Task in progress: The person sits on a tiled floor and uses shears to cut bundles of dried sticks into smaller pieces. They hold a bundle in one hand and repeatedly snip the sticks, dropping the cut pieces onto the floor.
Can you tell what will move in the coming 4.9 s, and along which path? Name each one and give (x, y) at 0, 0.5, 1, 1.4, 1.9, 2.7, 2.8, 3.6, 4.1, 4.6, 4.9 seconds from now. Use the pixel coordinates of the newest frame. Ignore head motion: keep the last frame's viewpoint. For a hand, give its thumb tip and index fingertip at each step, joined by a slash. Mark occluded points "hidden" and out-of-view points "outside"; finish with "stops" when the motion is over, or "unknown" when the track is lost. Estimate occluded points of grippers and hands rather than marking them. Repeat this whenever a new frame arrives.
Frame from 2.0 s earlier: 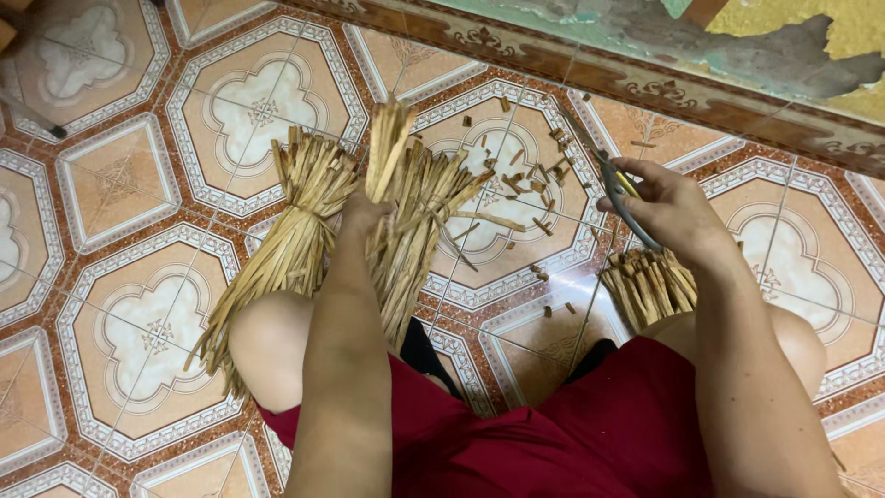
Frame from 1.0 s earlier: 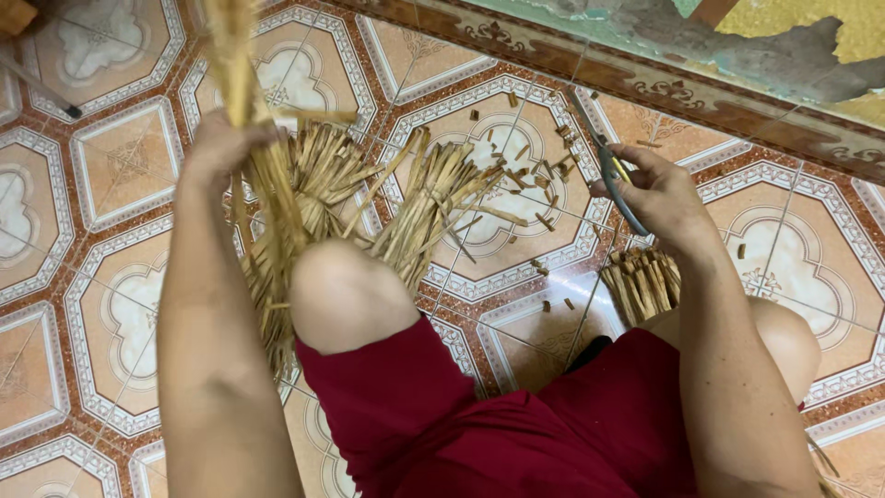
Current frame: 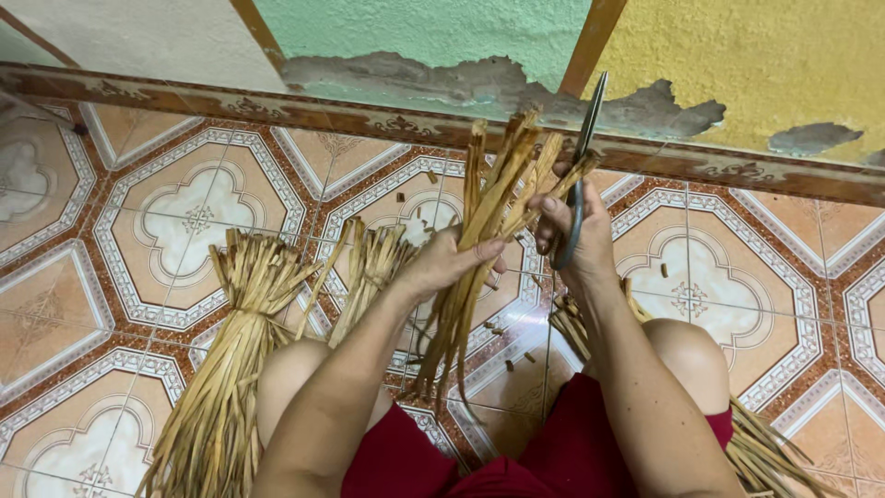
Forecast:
metal shears with gray handles: (578, 173) (570, 179) (538, 217) (539, 222) (537, 220) (561, 211) (576, 210) (548, 227) (552, 233) (553, 231) (539, 235)
bunch of dried sticks: (473, 242) (443, 228) (393, 208) (392, 211) (393, 212) (413, 239) (412, 237) (400, 216) (400, 217) (389, 204) (390, 211)
left hand: (500, 244)/(497, 242) (472, 236)/(475, 230) (422, 218)/(418, 209) (421, 216)/(416, 206) (418, 215)/(416, 205) (438, 248)/(443, 242) (432, 235)/(439, 234) (429, 218)/(426, 204) (416, 208)/(420, 224) (416, 201)/(409, 193) (416, 198)/(404, 188)
right hand: (546, 196)/(560, 180) (547, 202)/(551, 174) (522, 251)/(526, 213) (524, 254)/(528, 220) (520, 256)/(528, 220) (546, 249)/(554, 195) (556, 240)/(565, 190) (538, 270)/(544, 219) (542, 268)/(546, 219) (539, 263)/(541, 219) (530, 272)/(529, 226)

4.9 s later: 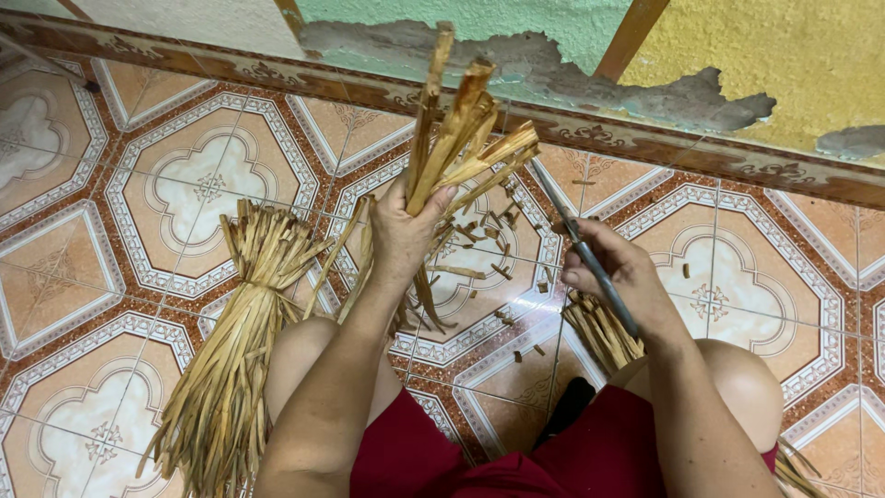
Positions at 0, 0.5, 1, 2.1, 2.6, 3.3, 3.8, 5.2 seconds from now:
metal shears with gray handles: (577, 238) (586, 230) (585, 230) (597, 229) (600, 231) (600, 232) (599, 227) (587, 235)
bunch of dried sticks: (422, 201) (434, 201) (442, 209) (447, 223) (451, 220) (452, 225) (453, 223) (462, 224)
left hand: (450, 189)/(438, 177) (465, 201)/(461, 202) (475, 208)/(471, 208) (476, 219)/(467, 237) (479, 220)/(472, 217) (480, 234)/(479, 219) (483, 230)/(477, 224) (477, 237)/(480, 199)
right hand: (564, 276)/(565, 227) (568, 262)/(576, 216) (565, 260)/(569, 225) (582, 266)/(589, 226) (581, 271)/(591, 218) (586, 272)/(593, 224) (584, 263)/(591, 222) (564, 270)/(575, 228)

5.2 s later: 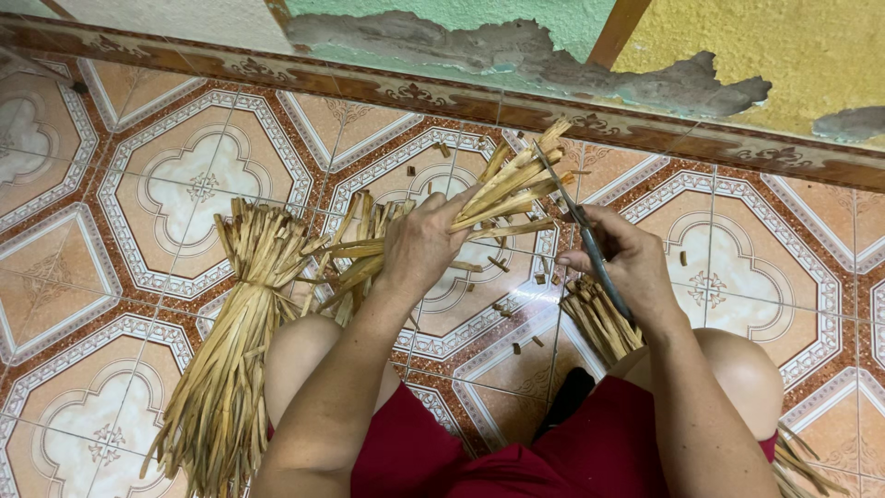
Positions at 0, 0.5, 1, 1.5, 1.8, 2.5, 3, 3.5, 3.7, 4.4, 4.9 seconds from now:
metal shears with gray handles: (582, 225) (617, 213) (603, 215) (650, 193) (629, 194) (615, 178) (617, 232) (584, 223) (629, 227) (584, 189) (662, 165)
bunch of dried sticks: (456, 217) (452, 211) (456, 225) (454, 225) (451, 210) (512, 266) (491, 255) (483, 253) (483, 253) (508, 247) (566, 227)
left hand: (472, 230)/(474, 191) (471, 221)/(470, 190) (483, 233)/(483, 213) (489, 257)/(478, 192) (480, 227)/(478, 224) (534, 304)/(525, 274) (519, 285)/(513, 254) (514, 274)/(505, 242) (513, 275)/(505, 245) (533, 267)/(526, 256) (541, 256)/(525, 214)
right hand: (560, 262)/(570, 219) (586, 233)/(595, 211) (583, 247)/(592, 206) (619, 209)/(628, 186) (603, 221)/(610, 186) (564, 225)/(589, 175) (588, 272)/(600, 199) (579, 278)/(592, 204) (598, 270)/(610, 202) (533, 261)/(565, 184) (585, 199)/(628, 161)

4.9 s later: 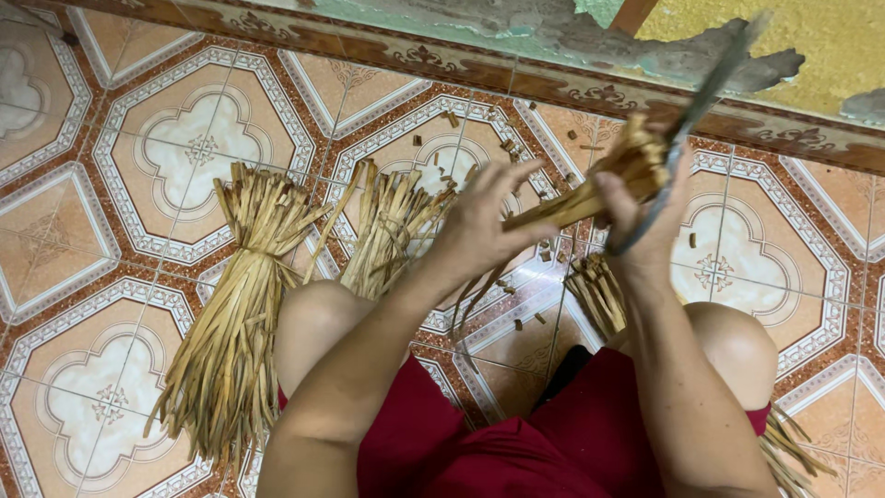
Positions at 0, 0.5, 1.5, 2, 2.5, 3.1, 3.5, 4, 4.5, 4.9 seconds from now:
metal shears with gray handles: (678, 141) (696, 220) (457, 308) (573, 206) (585, 207) (606, 197) (609, 197) (660, 186) (646, 191) (642, 194)
bunch of dried sticks: (574, 205) (544, 217) (332, 140) (421, 158) (444, 165) (442, 173) (449, 173) (436, 177) (438, 204) (441, 219)
left hand: (547, 235)/(531, 192) (494, 169)/(526, 168) (341, 80)/(355, 64) (431, 152)/(426, 188) (450, 170)/(439, 204) (460, 185)/(464, 177) (464, 189)/(466, 178) (448, 186)/(438, 209) (456, 215)/(427, 235) (458, 238)/(431, 251)
right hand: (595, 176)/(641, 137) (618, 227)/(652, 197) (475, 354)/(461, 297) (550, 259)/(570, 190) (567, 243)/(586, 191) (583, 246)/(609, 186) (590, 240)/(611, 188) (634, 215)/(642, 170) (629, 227)/(635, 183) (626, 227)/(625, 198)

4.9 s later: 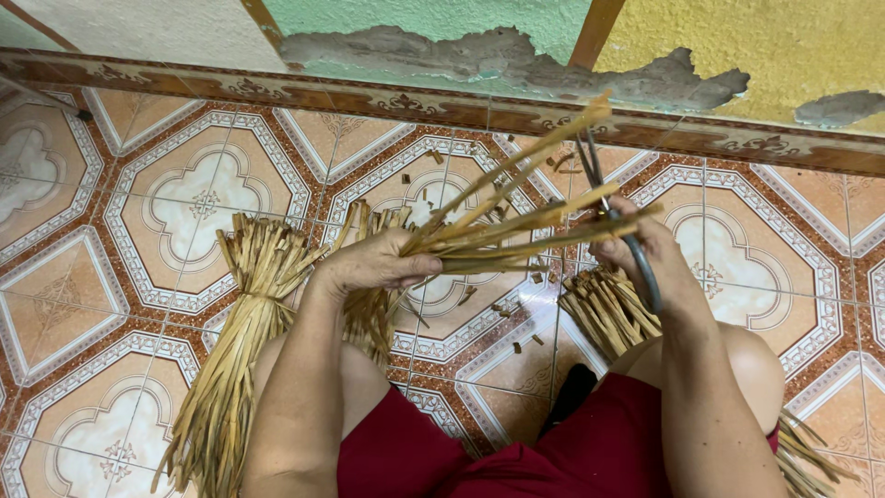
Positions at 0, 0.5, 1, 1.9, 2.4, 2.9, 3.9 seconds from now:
metal shears with gray handles: (608, 210) (650, 187) (531, 248) (483, 213) (535, 210) (606, 171) (477, 229)
bunch of dried sticks: (422, 249) (396, 223) (351, 204) (445, 183) (522, 189) (592, 165) (409, 222)
left hand: (439, 265)/(416, 280) (396, 230)/(404, 243) (343, 204)/(378, 215) (439, 164)/(468, 175) (474, 201)/(449, 131) (504, 257)/(499, 225) (448, 220)/(457, 225)
right hand: (596, 242)/(594, 215) (629, 208)/(616, 193) (530, 267)/(513, 246) (456, 277)/(477, 219) (487, 212)/(509, 183) (560, 161)/(565, 155) (465, 265)/(486, 220)

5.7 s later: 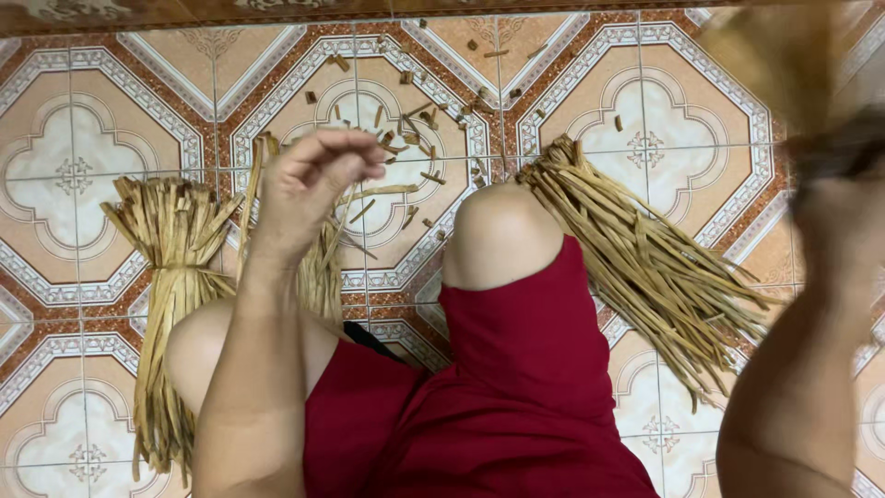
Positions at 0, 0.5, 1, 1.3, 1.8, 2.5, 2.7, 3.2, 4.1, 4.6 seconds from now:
metal shears with gray handles: (823, 152) (586, 201) (587, 166) (616, 157) (557, 49) (423, 104) (430, 127) (452, 140) (482, 58) (534, 36)
bunch of dried sticks: (788, 90) (642, 243) (558, 183) hidden hidden hidden hidden hidden hidden hidden
bunch of dried sticks: hidden hidden hidden (283, 237) (270, 233) (246, 154) (358, 149) (405, 153) (383, 140) (379, 160)
left hand: (351, 154)/(356, 134) (301, 149)/(305, 136) (268, 223)/(249, 224) (305, 255)/(254, 249) (291, 248)/(270, 246) (285, 166)/(281, 158) (380, 196)/(373, 181) (428, 195)/(426, 173) (400, 169)/(393, 147) (389, 176)/(403, 175)
right hand: (784, 155)/(796, 147) (593, 208)/(604, 196) (615, 198)/(617, 197) (614, 183)/(620, 165) (530, 117)/(531, 67) (398, 134)/(398, 120) (412, 141)/(387, 125) (412, 150)/(411, 116) (428, 107)/(468, 28) (468, 74)/(505, 23)

